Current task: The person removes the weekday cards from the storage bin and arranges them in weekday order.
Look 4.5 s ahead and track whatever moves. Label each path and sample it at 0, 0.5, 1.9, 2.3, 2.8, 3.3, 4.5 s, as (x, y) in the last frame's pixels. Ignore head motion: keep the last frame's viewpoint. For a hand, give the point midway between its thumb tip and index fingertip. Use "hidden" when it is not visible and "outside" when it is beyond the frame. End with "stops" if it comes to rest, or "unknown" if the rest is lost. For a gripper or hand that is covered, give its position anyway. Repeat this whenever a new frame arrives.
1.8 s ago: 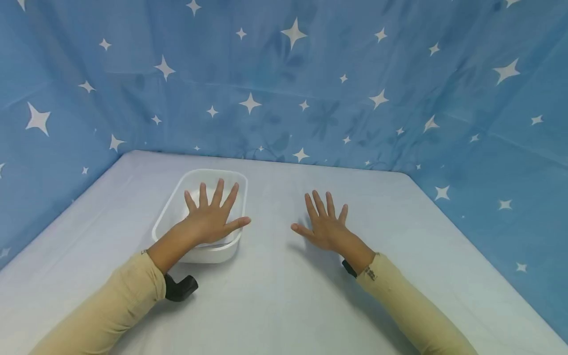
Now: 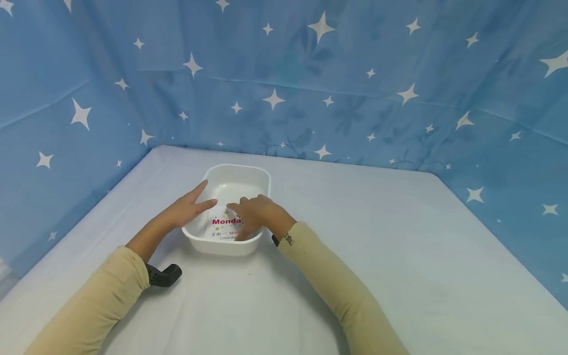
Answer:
Monday card: (228, 226) (225, 224) (259, 177) (288, 176) (295, 185) (293, 195) (294, 204)
right hand: (234, 224) (232, 225) (267, 184) (295, 182) (302, 190) (300, 199) (301, 207)

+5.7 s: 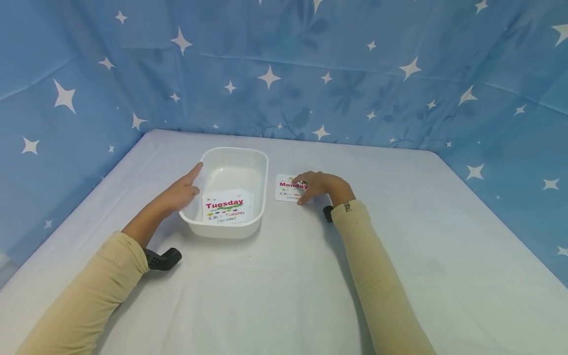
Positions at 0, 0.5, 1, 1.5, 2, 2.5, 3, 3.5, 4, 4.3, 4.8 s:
Tuesday card: (225, 208) (225, 208) (225, 208) (225, 208) (222, 205) (220, 197) (226, 186) (254, 174) (289, 176) (310, 180) (331, 188)
right hand: (300, 193) (296, 176) (283, 154) (228, 202) (226, 203) (226, 198) (234, 188) (264, 178) (300, 181) (319, 185) (342, 191)

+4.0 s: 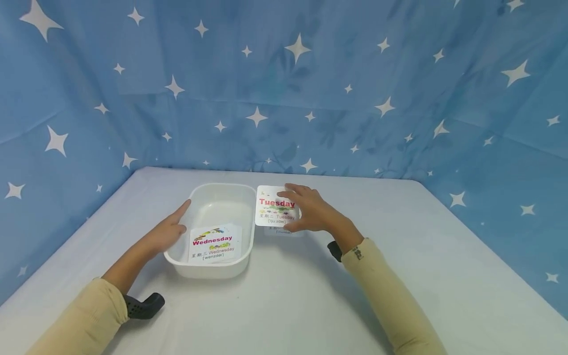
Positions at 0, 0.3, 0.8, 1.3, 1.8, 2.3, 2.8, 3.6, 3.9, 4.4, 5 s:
Tuesday card: (276, 206) (297, 209) (318, 217) (321, 221) stops
right hand: (286, 211) (306, 214) (328, 219) (330, 224) (331, 228) stops

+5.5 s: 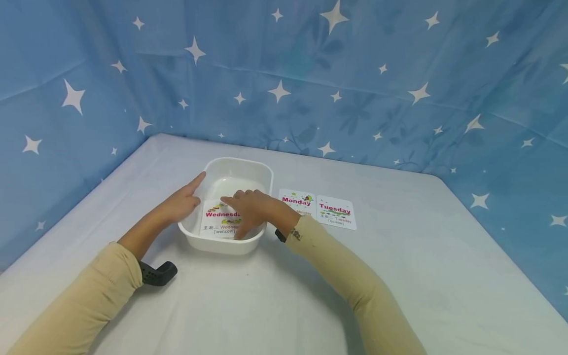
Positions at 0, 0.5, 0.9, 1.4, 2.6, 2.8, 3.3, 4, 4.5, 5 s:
Wednesday card: (224, 219) (225, 202) (232, 190) (263, 182) (356, 204) (370, 206) (380, 215) (380, 218) stops
right hand: (231, 219) (236, 204) (244, 193) (273, 188) (366, 206) (379, 209) (388, 219) (381, 220) (350, 195) (271, 185)

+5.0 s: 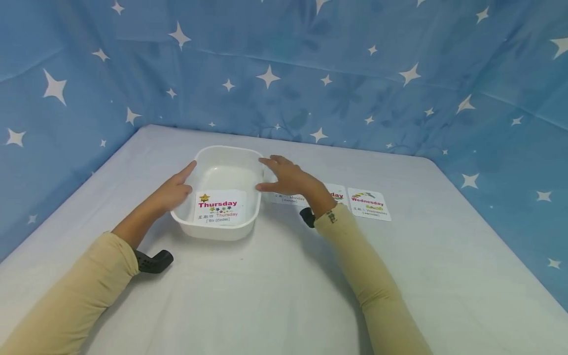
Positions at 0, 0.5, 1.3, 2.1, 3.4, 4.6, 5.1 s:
Thursday card: (217, 207) (217, 207) (216, 208) (215, 209) (243, 173) (288, 194) (288, 207)
right hand: (262, 174) (230, 204) (227, 206) (230, 206) (258, 174) (301, 196) (300, 209)

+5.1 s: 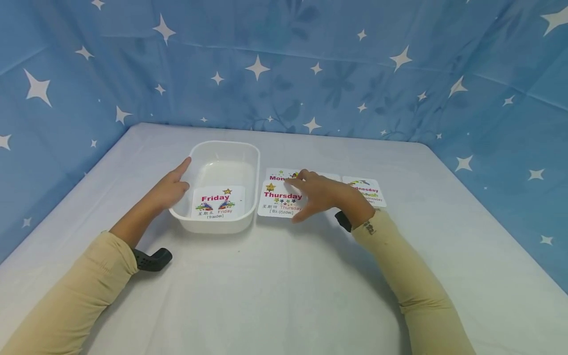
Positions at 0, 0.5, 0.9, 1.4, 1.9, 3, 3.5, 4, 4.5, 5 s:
Thursday card: (281, 199) (281, 211) (282, 214) (281, 214) (282, 214) (280, 213) (260, 218) stops
right hand: (293, 200) (293, 216) (293, 221) (293, 222) (293, 222) (291, 219) (232, 179) (220, 203) stops

